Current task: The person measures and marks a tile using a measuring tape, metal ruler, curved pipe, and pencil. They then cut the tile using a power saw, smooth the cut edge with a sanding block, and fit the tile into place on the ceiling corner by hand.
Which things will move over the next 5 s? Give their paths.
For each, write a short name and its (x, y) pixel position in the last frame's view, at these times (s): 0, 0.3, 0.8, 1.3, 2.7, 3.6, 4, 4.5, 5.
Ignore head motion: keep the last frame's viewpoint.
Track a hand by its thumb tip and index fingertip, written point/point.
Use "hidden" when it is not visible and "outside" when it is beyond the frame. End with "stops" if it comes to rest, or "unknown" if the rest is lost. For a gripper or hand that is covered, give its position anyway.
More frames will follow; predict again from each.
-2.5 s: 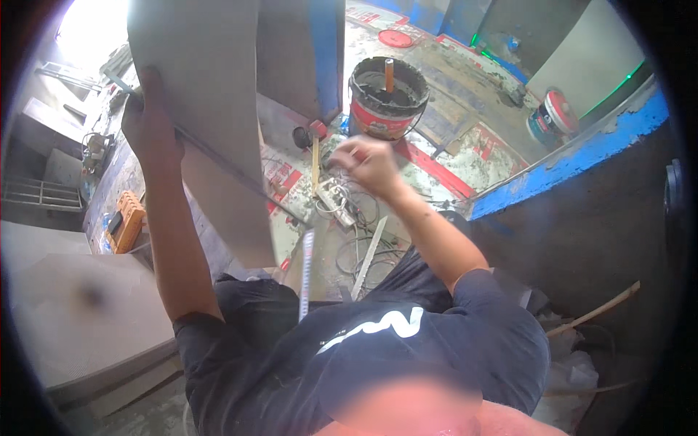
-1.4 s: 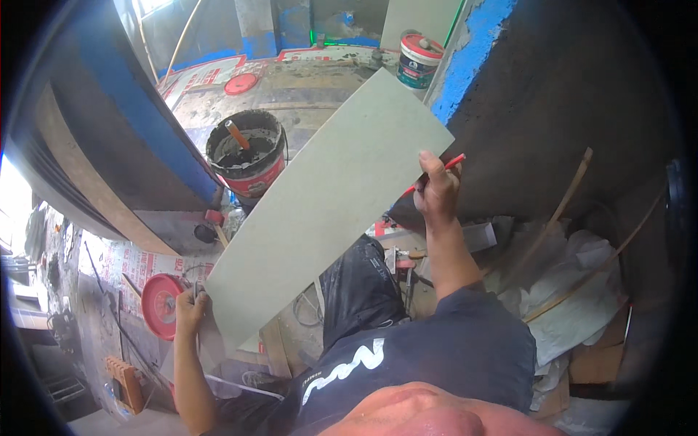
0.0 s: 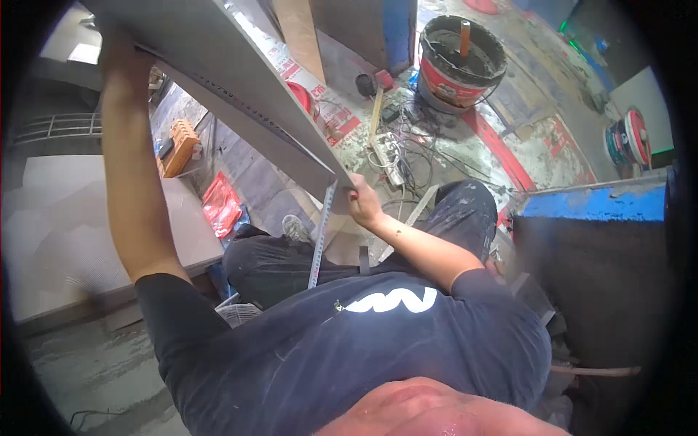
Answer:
long pale gray tile: (224, 76) (252, 125) (288, 138) (289, 136) (298, 135) (313, 160) (320, 175) (327, 180) (328, 179)
measuring tape: (289, 136) (302, 156) (303, 179) (328, 198) (300, 209) (406, 262) (339, 286) (342, 293) (348, 271)
red pencil: hidden hidden (379, 214) (374, 197) hidden hidden (396, 215) (400, 205) (403, 204)
left hand: (112, 21)/(136, 16) (177, 83)/(185, 81) (228, 100)/(228, 105) (247, 136)/(258, 144) (328, 198)/(327, 201) (412, 259)/(398, 240) (386, 236)/(384, 248) (377, 241)/(371, 248) (365, 251)/(369, 259)
right hand: (344, 191)/(345, 175) (358, 178)/(361, 183) (364, 166)/(369, 174) (350, 146)/(357, 152) (353, 173)/(365, 175) (356, 176)/(369, 179) (349, 185)/(359, 190) (350, 182)/(360, 187) (367, 201)/(379, 205)

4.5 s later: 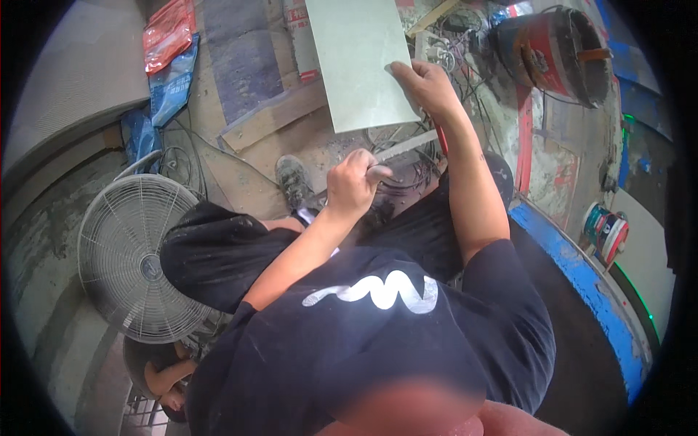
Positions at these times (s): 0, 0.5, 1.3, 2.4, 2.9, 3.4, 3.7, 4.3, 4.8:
long pale gray tile: (358, 44) (354, 42) (345, 50) (308, 74) stops
measuring tape: (305, 220) (326, 189) (345, 186) (301, 254) (340, 227) (338, 225) (338, 230) stops
red pencil: (442, 138) (444, 139) (446, 139) (403, 151) (395, 119) (353, 114) (356, 127) (353, 136) (352, 133)
left hand: (393, 169)/(371, 169) (367, 174)/(361, 184) (339, 170)/(343, 178) (272, 173)/(279, 172) (327, 171)/(337, 174) (324, 166)/(331, 165) stops
right hand: (394, 66)/(397, 80) (395, 103)/(404, 116) (389, 85)/(402, 73) (363, 73)/(356, 63) (394, 43)/(362, 58) (346, 107)/(339, 98) (333, 131)/(325, 121) (331, 141)/(323, 136) (330, 143)/(324, 137)

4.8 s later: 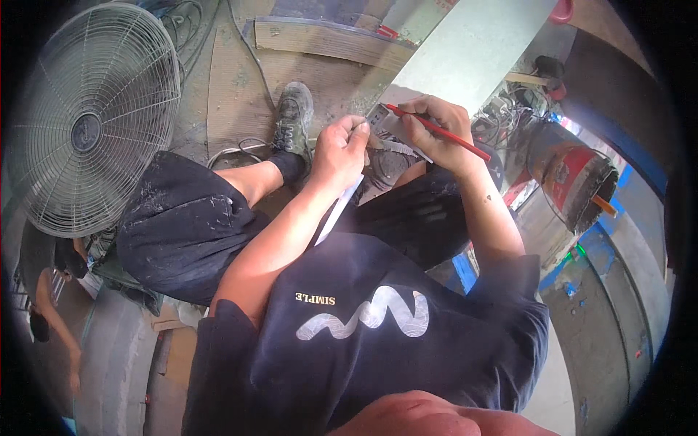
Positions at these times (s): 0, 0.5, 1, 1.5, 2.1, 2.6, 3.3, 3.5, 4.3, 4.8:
measuring tape: (341, 204) (340, 204) (413, 165) (416, 164) (425, 169) (428, 173) (421, 172) (421, 172) (420, 172) hidden
red pencil: (436, 130) (433, 131) (504, 138) (495, 147) (504, 187) (491, 202) (485, 207) (482, 207) (488, 217) (506, 220)
left hand: (366, 128)/(370, 129) (365, 127)/(370, 130) (406, 166)/(406, 171) (415, 171)/(414, 176) (417, 174)/(418, 182) (421, 183)/(421, 186) (413, 181)/(412, 185) (413, 180)/(410, 185) (412, 181)/(411, 184) (439, 245)/(432, 239)
right hand: (408, 120)/(404, 110) (404, 120)/(402, 108) (502, 105)/(497, 92) (486, 122)/(491, 109) (492, 169)/(494, 143) (467, 190)/(469, 170) (462, 193)/(461, 179) (460, 194)/(458, 180) (466, 199)/(465, 188) (500, 187)/(498, 167)

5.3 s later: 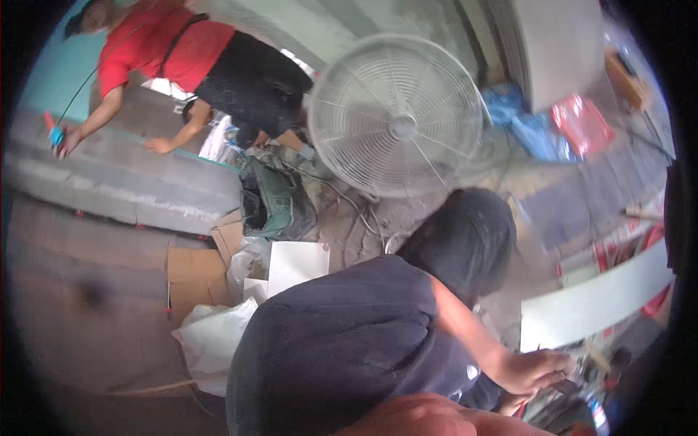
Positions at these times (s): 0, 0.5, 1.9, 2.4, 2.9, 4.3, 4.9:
red pencil: (552, 386) (563, 368) outside (501, 425) (505, 419) (501, 417) (497, 421)
thin white pipe: hidden hidden (548, 355) (530, 337) (524, 337) stops
left hand: (560, 381)/(562, 377) (616, 299)/(614, 290) (551, 295)/(552, 290) (536, 287)/(539, 275) (531, 314)/(530, 350) (535, 330)/(531, 356) (535, 334)/(528, 355)
right hand: (550, 369)/(549, 357) (571, 345)/(576, 334) (532, 432)/(531, 429) (520, 407)/(517, 409) (522, 400)/(521, 404) (520, 400)/(521, 400) (516, 401)/(517, 400)

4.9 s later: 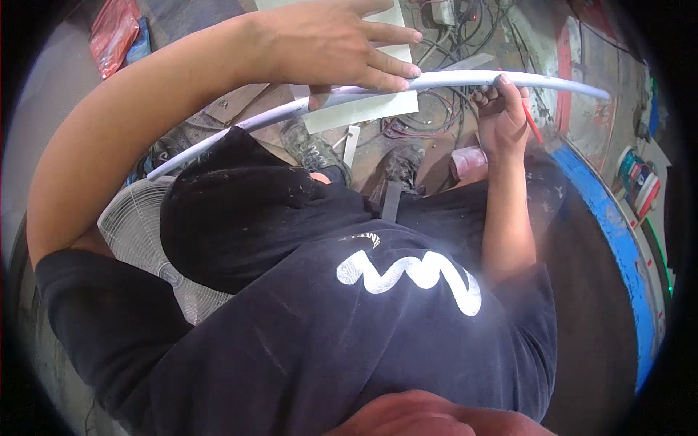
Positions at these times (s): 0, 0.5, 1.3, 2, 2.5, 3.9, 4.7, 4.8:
red pencil: (531, 120) (531, 122) (531, 123) (557, 146) (533, 124) (362, 162) (508, 134) (508, 127)
thin white pipe: (373, 87) (371, 88) (371, 88) (377, 87) (383, 86) (345, 95) (381, 83) (373, 65)
left hand: (364, 80)/(410, 87) (362, 82)/(411, 87) (336, 97)/(412, 90) (354, 87)/(407, 90) (343, 91)/(397, 96) (372, 83)/(404, 81) (310, 110)/(387, 80) (283, 86)/(349, 54)
right hand: (503, 81)/(503, 75) (503, 83)/(502, 78) (504, 80)/(503, 80) (546, 108)/(539, 103) (517, 81)/(507, 82) (341, 145)/(331, 135) (497, 115)/(496, 101) (493, 108)/(492, 94)

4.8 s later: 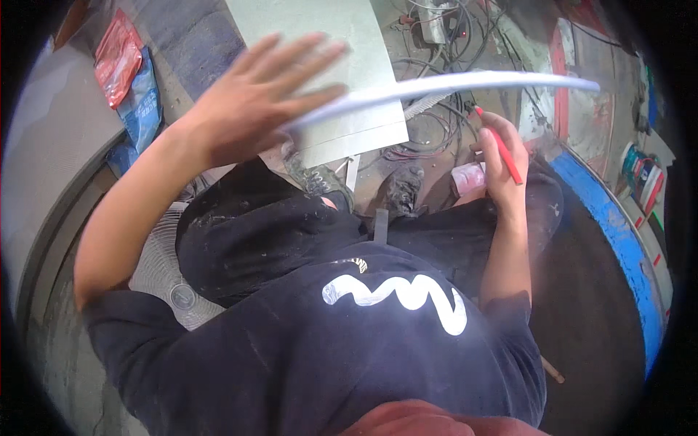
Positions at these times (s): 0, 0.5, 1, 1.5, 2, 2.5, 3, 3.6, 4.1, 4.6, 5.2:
long pale gray tile: (322, 38) (322, 38) (322, 38) outside outside outside outside outside hidden hidden outside
red pencil: (501, 147) (543, 137) (566, 160) hidden hidden hidden hidden hidden hidden hidden hidden
thin white pipe: (365, 99) outside hidden hidden hidden hidden hidden hidden hidden hidden hidden
power saw with red handle: hidden hidden hidden hidden (513, 191) (595, 297) (572, 192) (560, 142) (549, 139) stops
left hand: (283, 122)/(341, 91) (119, 66)/(115, 52) outside (250, 17)/(370, 0) outside unknown
right hand: (485, 130)/(485, 115) (537, 124)/(545, 98) (565, 158)/(574, 144) (508, 210)/(498, 203) (532, 211)/(524, 198) (582, 371)/(599, 313) (595, 296)/(585, 209) (608, 229)/(588, 156) (599, 215)/(576, 152) (600, 210)/(575, 150) (600, 209)/(573, 150)

